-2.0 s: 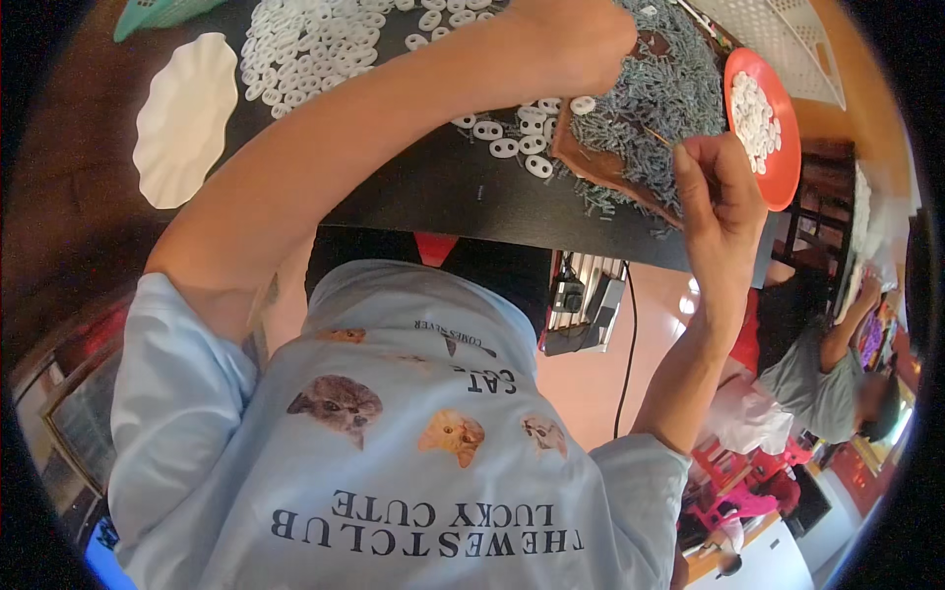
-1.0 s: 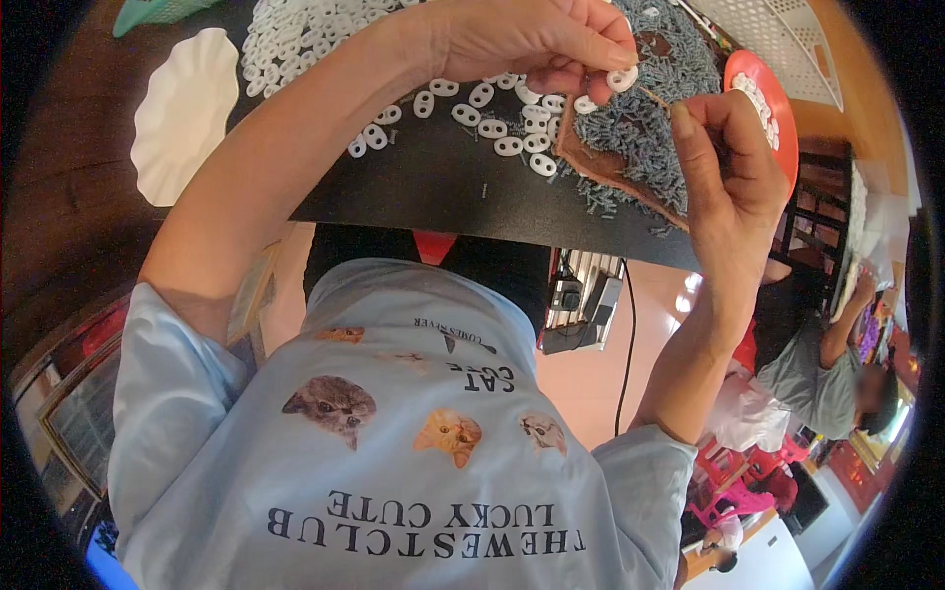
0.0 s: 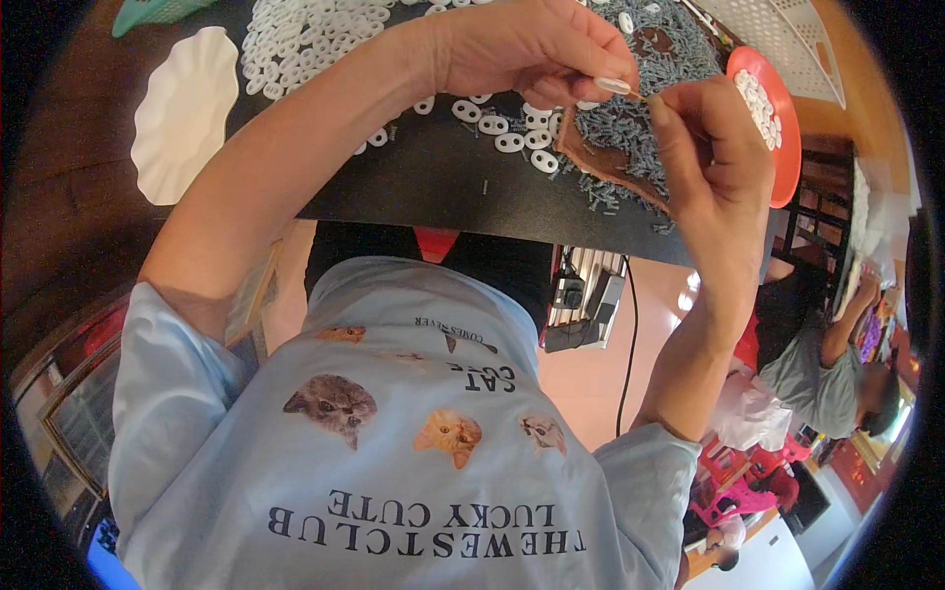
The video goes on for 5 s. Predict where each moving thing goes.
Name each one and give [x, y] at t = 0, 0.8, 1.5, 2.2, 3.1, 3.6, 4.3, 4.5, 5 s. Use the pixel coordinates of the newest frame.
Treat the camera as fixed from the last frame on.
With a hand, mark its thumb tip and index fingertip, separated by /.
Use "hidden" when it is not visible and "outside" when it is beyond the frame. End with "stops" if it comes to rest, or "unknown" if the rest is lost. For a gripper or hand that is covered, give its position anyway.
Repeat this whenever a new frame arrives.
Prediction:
thin pick tool: [638, 97] [650, 120] [661, 130] [662, 122] [664, 100] [666, 86] [661, 75] [654, 69] [642, 55]
white oval cord lock: hidden [635, 25] [635, 25] hidden [645, 61] [639, 67] [631, 59] [627, 57] [616, 35]
left hand: [628, 63]/[628, 90] outside [627, 22]/[619, 17] [641, 42]/[637, 33] [635, 49]/[618, 69] [631, 61]/[628, 78] [617, 54]/[620, 83] [614, 52]/[618, 82] [595, 32]/[606, 60]
right hand: [663, 114]/[669, 111] [677, 134]/[683, 146] [685, 143]/[689, 157] [683, 136]/[687, 147] unknown

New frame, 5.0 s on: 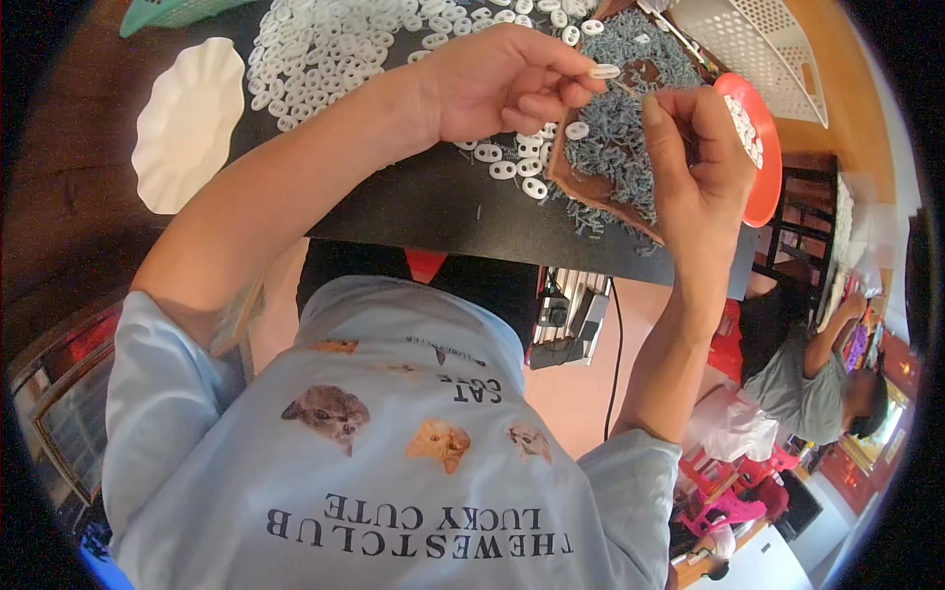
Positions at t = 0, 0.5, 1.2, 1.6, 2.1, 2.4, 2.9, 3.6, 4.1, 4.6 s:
thin pick tool: [628, 90] [602, 90] [640, 152] [647, 164] [638, 159] [621, 137] [608, 127] [584, 136] [584, 128] [569, 131]
white oval cord lock: [577, 130] [577, 130] [577, 130] [585, 123] [596, 114] [583, 118] [577, 120] [563, 127] [555, 117] [551, 119]
left hand: [585, 67]/[594, 93] [567, 56]/[567, 84] [504, 52]/[489, 42] [572, 127]/[573, 115] [583, 114]/[569, 100] [583, 106]/[571, 117] [583, 98]/[576, 113] [580, 110]/[584, 133] [569, 100]/[572, 124] [561, 102]/[564, 121]
right hand: [651, 111]/[654, 112] [628, 109]/[634, 106] [661, 170]/[666, 175] [663, 183]/[670, 188] [657, 174]/[660, 180] [642, 149]/[644, 155] [631, 144]/[636, 147] [602, 145]/[607, 144] [611, 137]/[617, 144] [591, 143]/[595, 141]

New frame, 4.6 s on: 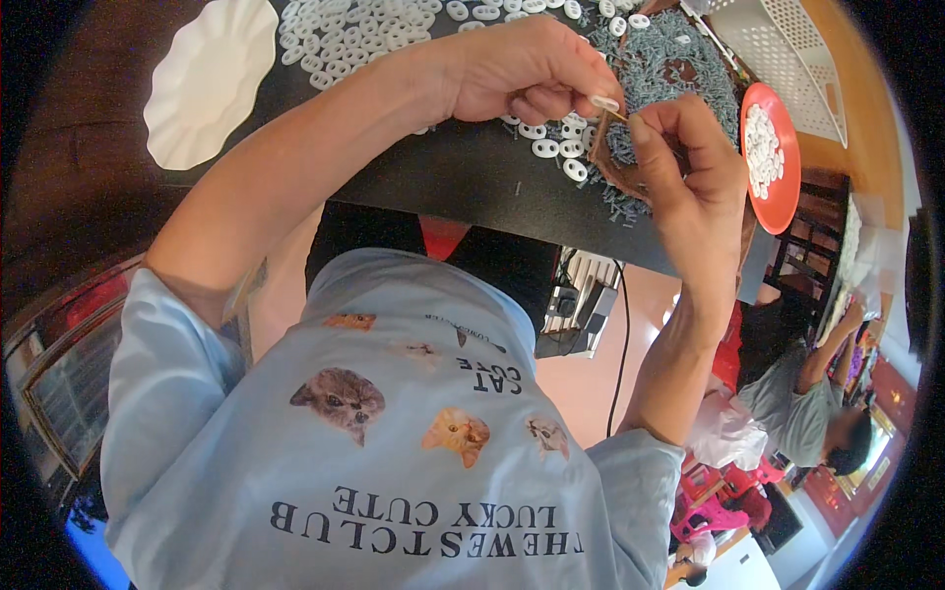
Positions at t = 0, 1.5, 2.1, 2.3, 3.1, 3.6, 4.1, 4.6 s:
thin pick tool: [620, 118] [651, 143] [666, 118] [665, 106] [631, 114] [715, 166] hidden hidden
white oval cord lock: [638, 21] hidden [622, 39] [623, 50] [610, 100] [572, 36] [540, 76] [480, 90]
left hand: [613, 89]/[611, 108] [640, 14]/[619, 7] [621, 30]/[604, 36] [619, 42]/[601, 57] [618, 91]/[595, 109] [569, 19]/[551, 44] [525, 65]/[520, 76] [476, 82]/[481, 93]
right hand: [641, 132]/[644, 131] [672, 156]/[676, 169] [682, 132]/[684, 143] [684, 121]/[686, 129] [658, 126]/[665, 136] [727, 183]/[727, 192] [754, 235]/[756, 232] [746, 230]/[753, 223]

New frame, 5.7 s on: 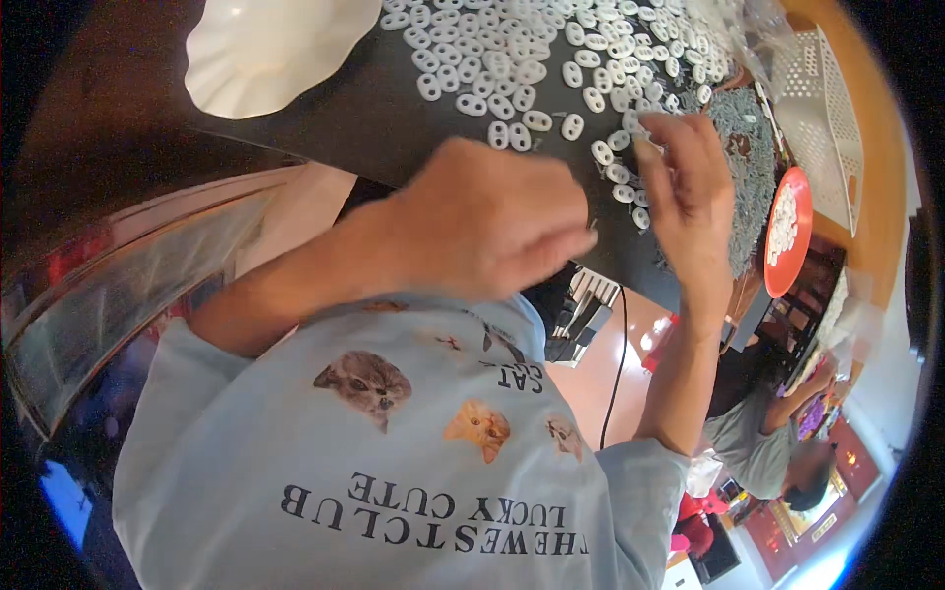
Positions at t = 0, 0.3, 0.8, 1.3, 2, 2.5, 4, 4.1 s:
small white cord lock insert: hidden hidden hidden hidden [596, 181] [596, 206] [597, 223] [597, 223]
left hand: [573, 229]/[557, 215] [571, 255]/[538, 241] [577, 253]/[537, 237] [574, 249]/[539, 235] [590, 181]/[574, 178] [582, 217]/[578, 232] [584, 227]/[576, 232] [584, 229]/[576, 234]
right hand: [645, 147]/[650, 122] [535, 124]/[530, 70] [576, 58]/[556, 26] [572, 52]/[561, 31] [602, 199]/[610, 200] [605, 215]/[618, 216] [742, 210]/[737, 188] [744, 209]/[739, 189]

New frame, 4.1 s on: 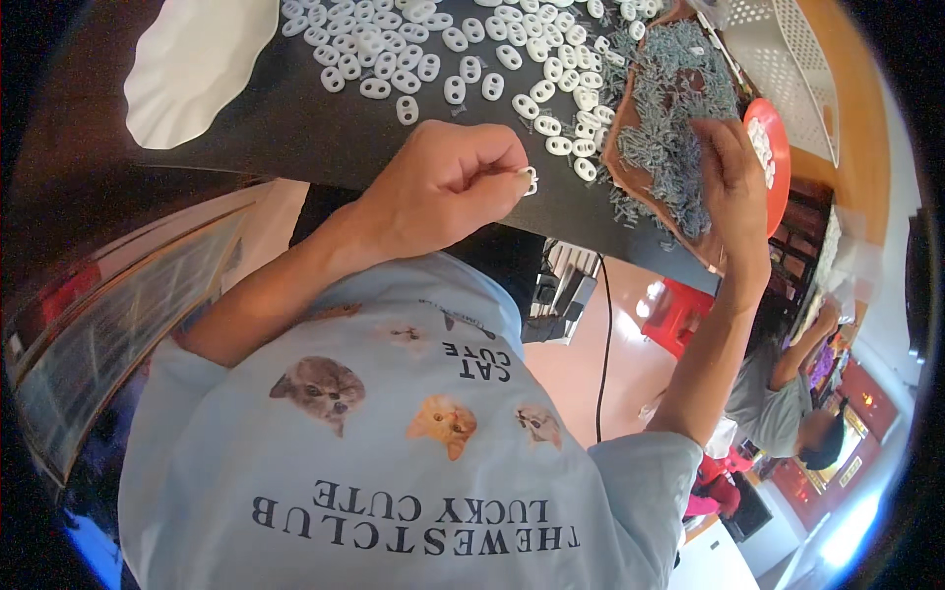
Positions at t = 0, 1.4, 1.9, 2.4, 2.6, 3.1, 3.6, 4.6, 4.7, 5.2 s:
small white cord lock insert: [529, 181] [527, 178] [528, 176] [528, 176] [524, 150] [545, 135] [536, 134] [515, 156] [513, 155] [505, 153]
small metal spring: hidden hidden hidden hidden hidden [562, 124] [567, 122] [532, 148] [529, 147] [524, 143]
left hand: [514, 189]/[509, 197] [518, 183]/[502, 191] [519, 184]/[503, 189] [519, 183]/[503, 188] [516, 156]/[517, 172] [535, 131]/[558, 126] [522, 133]/[544, 138] [503, 161]/[507, 177] [502, 159]/[507, 175] [501, 144]/[506, 168]
right hand: [707, 148]/[698, 127] [691, 101]/[692, 90] [684, 97]/[686, 86] [682, 105]/[686, 93] [668, 124]/[672, 123] [576, 131]/[582, 122] [581, 132]/[587, 121] [535, 145]/[549, 156] [532, 143]/[545, 157] [513, 142]/[526, 162]

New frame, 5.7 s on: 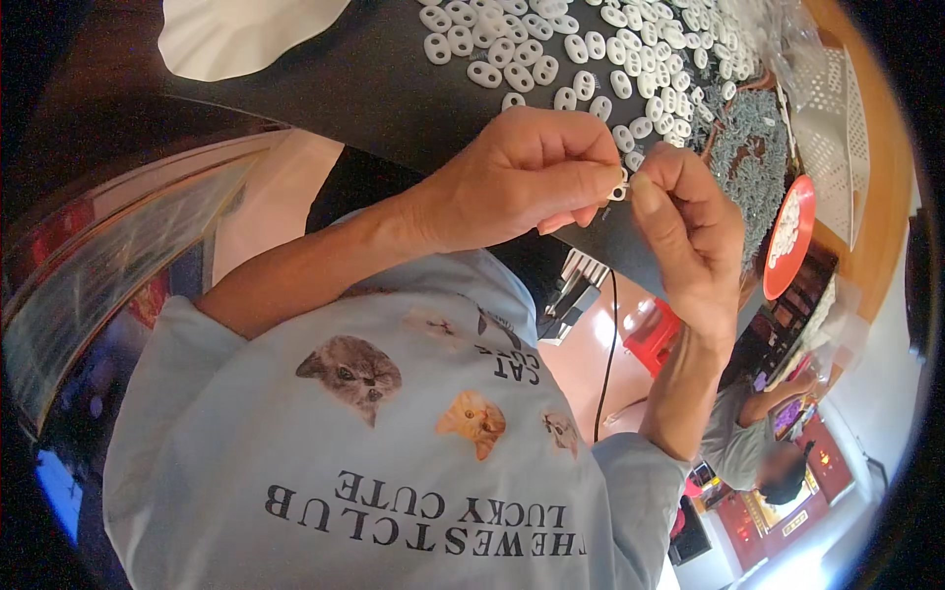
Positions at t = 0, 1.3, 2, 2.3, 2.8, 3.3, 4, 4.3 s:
small white cord lock insert: [619, 186] [621, 191] [616, 179] [610, 166] [609, 198] [608, 213] stops
small metal spring: [631, 183] hidden [631, 182] [626, 168] [625, 203] [622, 217] stops
white oval cord lock shell: hidden [617, 88] [622, 142] [623, 173] [646, 218] [636, 224] [637, 218] [636, 216]
left hand: [617, 179]/[607, 201] [613, 190]/[607, 204] [603, 173]/[602, 194] [596, 154]/[600, 177] [599, 186]/[600, 201] [602, 207]/[597, 222] stops
right hand: [633, 188]/[637, 198] [627, 90]/[643, 85] [613, 166]/[613, 138] [627, 181]/[618, 163] [653, 202]/[640, 209] [644, 212]/[639, 220] [643, 207]/[638, 215] [646, 203]/[638, 212]

